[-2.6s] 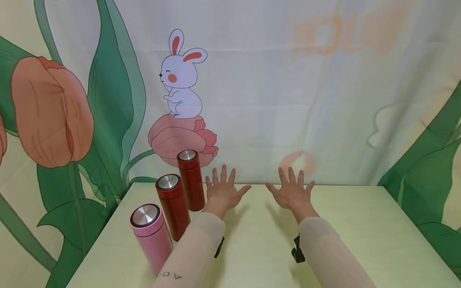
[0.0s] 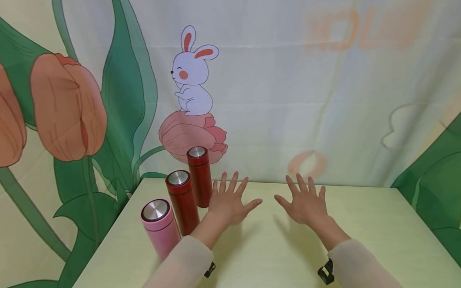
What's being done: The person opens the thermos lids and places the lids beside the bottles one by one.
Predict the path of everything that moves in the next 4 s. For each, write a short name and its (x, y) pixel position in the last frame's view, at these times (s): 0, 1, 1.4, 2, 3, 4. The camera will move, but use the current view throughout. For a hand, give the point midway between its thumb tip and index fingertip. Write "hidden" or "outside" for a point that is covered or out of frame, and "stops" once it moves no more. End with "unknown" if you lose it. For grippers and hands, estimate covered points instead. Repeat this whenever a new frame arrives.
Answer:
right hand: (271, 181) (263, 201) (254, 211) (234, 224) (200, 232) (179, 233)

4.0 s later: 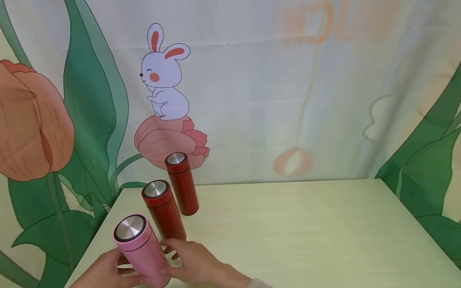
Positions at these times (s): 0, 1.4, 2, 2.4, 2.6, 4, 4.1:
pink thermos with steel-topped lid: (144, 253) (154, 246) (180, 235) (196, 225) (203, 221) (245, 200) (247, 199)
left hand: (150, 246) (164, 242) (186, 233) (201, 223) (207, 219) (240, 197) (241, 196)
right hand: (163, 245) (170, 239) (190, 227) (204, 220) (210, 217) (244, 198) (246, 197)

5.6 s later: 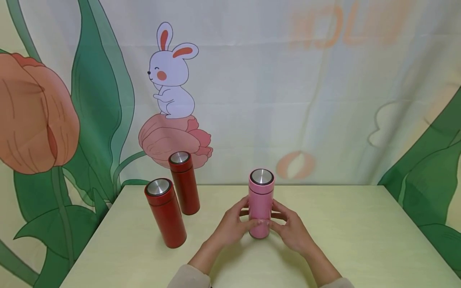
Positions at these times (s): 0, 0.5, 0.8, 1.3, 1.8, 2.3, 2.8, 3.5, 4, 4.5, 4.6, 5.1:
right hand: (257, 202) (256, 202) (257, 202) (257, 204) (261, 200) (259, 191) (254, 179) (251, 175) stops

